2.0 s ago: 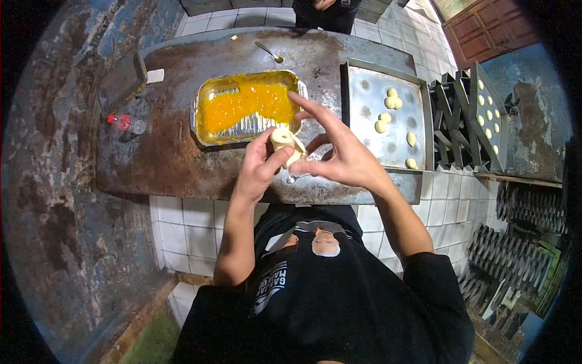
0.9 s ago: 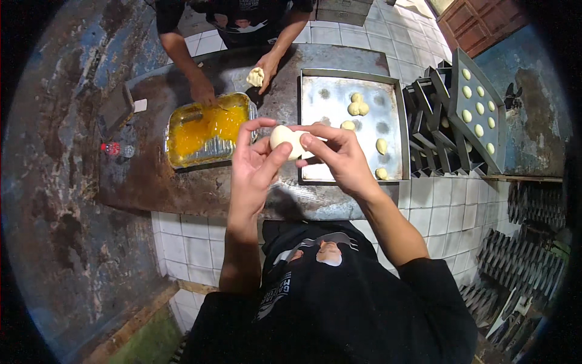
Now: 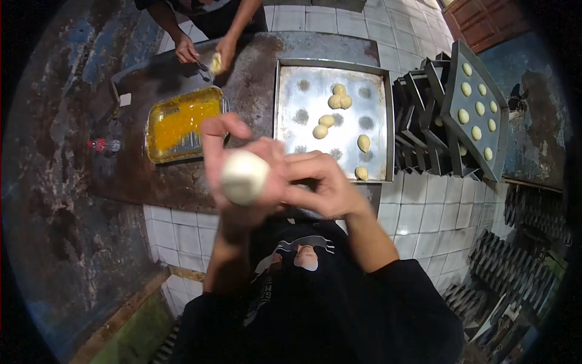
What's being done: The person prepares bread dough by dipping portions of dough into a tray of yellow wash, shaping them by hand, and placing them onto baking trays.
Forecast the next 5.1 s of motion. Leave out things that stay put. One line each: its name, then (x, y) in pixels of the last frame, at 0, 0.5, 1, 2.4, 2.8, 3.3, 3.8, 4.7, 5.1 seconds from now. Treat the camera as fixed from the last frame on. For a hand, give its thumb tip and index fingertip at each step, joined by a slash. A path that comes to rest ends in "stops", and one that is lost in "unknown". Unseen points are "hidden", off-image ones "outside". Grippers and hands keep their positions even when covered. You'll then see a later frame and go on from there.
pale dough ball: (244, 177) (302, 149) hidden hidden hidden (302, 152) stops
pale dough ball: (361, 173) (361, 173) (361, 173) (211, 151) (177, 171) (167, 185) (139, 189) (154, 176) (151, 172)
small metal spoon: (235, 189) (235, 189) (235, 189) (235, 189) (235, 189) (235, 199) (200, 126) (157, 166) (192, 170)
left hand: (291, 161)/(249, 128) (305, 168)/(290, 135) (248, 226)/(226, 211) (175, 129)/(190, 137) (156, 156)/(167, 149) (168, 191)/(165, 181) (145, 195)/(143, 187) (157, 178)/(149, 167) (155, 174)/(150, 166)
right hand: (280, 197)/(275, 190) (304, 156)/(301, 141) (288, 157)/(289, 139) (192, 128)/(196, 139) (140, 163)/(144, 164) (239, 191)/(236, 185) (206, 133)/(201, 125) (162, 166)/(157, 163) (195, 181)/(189, 172)

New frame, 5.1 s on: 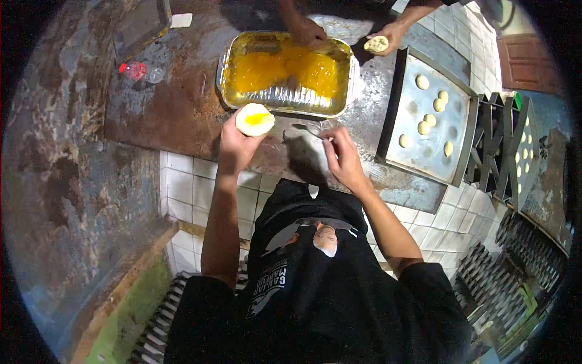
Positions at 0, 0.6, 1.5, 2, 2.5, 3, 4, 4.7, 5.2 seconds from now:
pale dough ball: (255, 120) (309, 142) (316, 139) (341, 149) (450, 151) (495, 187) (429, 154) stops
pale dough ball: (448, 148) (448, 148) (448, 148) (448, 148) (448, 148) (448, 148) (448, 148) (445, 147) (433, 140)
small metal spoon: (311, 130) (333, 162) stops
left hand: (269, 126)/(259, 111) (310, 162)/(313, 141) (296, 126)/(318, 112) (335, 137)/(341, 119) (477, 162)/(480, 137) (507, 203)/(511, 173) (396, 183)/(388, 150) (393, 173)/(386, 155) (430, 117)/(427, 136)
right hand: (325, 149)/(320, 135) (316, 163)/(313, 128) (330, 146)/(324, 121) (343, 177)/(340, 125) (443, 172)/(447, 142) (497, 197)/(498, 165) (428, 156)/(433, 144) (448, 146)/(451, 147) (437, 146)/(436, 138)

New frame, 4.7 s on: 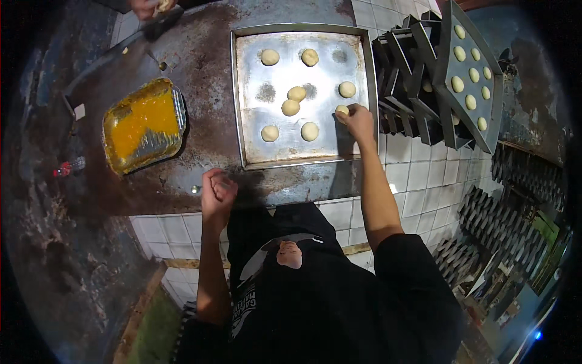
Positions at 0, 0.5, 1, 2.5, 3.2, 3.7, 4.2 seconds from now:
pale dough ball: (342, 112) (224, 143) (134, 186) (127, 213) (122, 204) (119, 191) (139, 192)
small metal spoon: (199, 188) (199, 188) hidden (155, 132) (162, 144) (130, 183) (179, 185)
left hand: (237, 185)/(222, 169) (205, 121)/(231, 136) (119, 167)/(127, 171) (134, 211)/(131, 203) (130, 203)/(127, 198) (128, 191)/(122, 184) (144, 197)/(143, 186)
right hand: (342, 111)/(351, 109) (220, 151)/(223, 139) (126, 156)/(134, 162) (163, 134)/(157, 129) (165, 151)/(160, 148) (142, 195)/(124, 190) (170, 200)/(167, 177)

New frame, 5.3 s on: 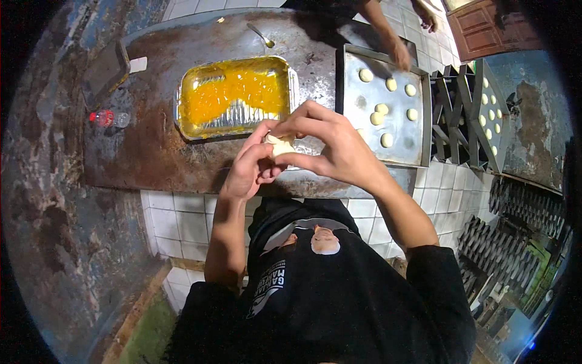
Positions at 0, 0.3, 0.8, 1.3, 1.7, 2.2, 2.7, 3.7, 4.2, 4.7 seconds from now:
pale dough ball: (281, 147) (318, 134) (391, 125) (469, 143) (431, 137) (431, 142) (410, 141) stops
pale dough ball: (382, 109) (382, 109) (382, 109) (382, 109) (382, 109) (382, 109) (382, 109) (399, 121) (334, 119) (243, 166)
small metal spoon: hidden hidden hidden (278, 173) (278, 173) (278, 173) (278, 173) (278, 173) (278, 173) (284, 155)
left hand: (270, 141)/(281, 125) (324, 138)/(320, 127) (391, 125)/(373, 105) (469, 152)/(461, 121) (427, 137)/(432, 118) (424, 158)/(423, 124) (370, 151)/(362, 132) (394, 106)/(395, 118) (313, 96)/(320, 106) (256, 172)/(241, 150)
right hand: (286, 162)/(280, 131) (342, 139)/(338, 115) (395, 132)/(384, 117) (442, 165)/(435, 155) (441, 170)/(441, 154) (426, 148)/(427, 141) (409, 141)/(406, 146) (401, 132)/(401, 124) (345, 90)/(338, 100) (282, 162)/(289, 154)

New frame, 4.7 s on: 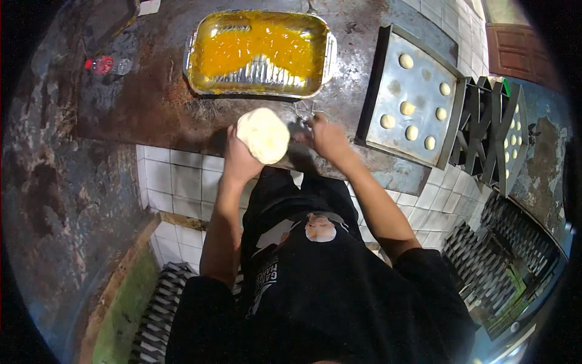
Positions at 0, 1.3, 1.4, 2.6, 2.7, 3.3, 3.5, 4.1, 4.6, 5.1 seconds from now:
pale dough ball: (264, 136) (200, 136) (204, 133) (275, 132) (278, 133) (268, 126) (268, 122) (304, 126) (393, 131) (455, 143)
small metal spoon: (303, 126) (280, 85) (280, 85) hidden hidden (313, 143) stops
left hand: (277, 145)/(263, 116) (210, 139)/(203, 128) (219, 137)/(211, 125) (283, 154)/(284, 134) (289, 157)/(284, 143) (263, 121)/(276, 107) (263, 119)/(274, 102) (290, 107)/(301, 95) (390, 127)/(378, 109) (458, 143)/(446, 114)
right hand: (303, 134)/(311, 126) (289, 85)/(281, 79) (288, 86)/(281, 81) (281, 155)/(273, 116) (284, 148)/(279, 122) (276, 153)/(269, 111) (284, 130)/(278, 114) (326, 125)/(319, 105) (411, 134)/(409, 113) (455, 145)/(446, 128)

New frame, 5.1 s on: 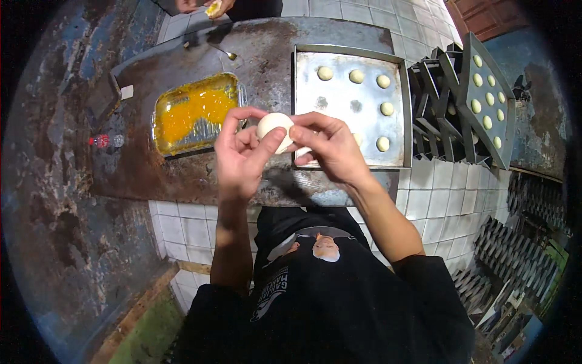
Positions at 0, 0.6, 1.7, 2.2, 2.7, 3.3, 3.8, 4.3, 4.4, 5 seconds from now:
pale dough ball: (276, 132) (389, 147) (354, 109) (361, 108) (361, 108) hidden hidden hidden hidden hidden
left hand: (278, 130)/(263, 111) (417, 160)/(390, 101) (317, 166)/(296, 133) (268, 275)/(258, 270) (268, 249)/(262, 244) (291, 320)/(297, 317) outside outside outside outside
right hand: (293, 133)/(286, 121) (376, 148)/(360, 134) (351, 118)/(354, 100) (398, 90)/(387, 83) (335, 160)/(329, 158) (188, 192)/(194, 196) (182, 336)/(188, 334) outside/(195, 356) (194, 362)/(193, 352) outside/(189, 355)

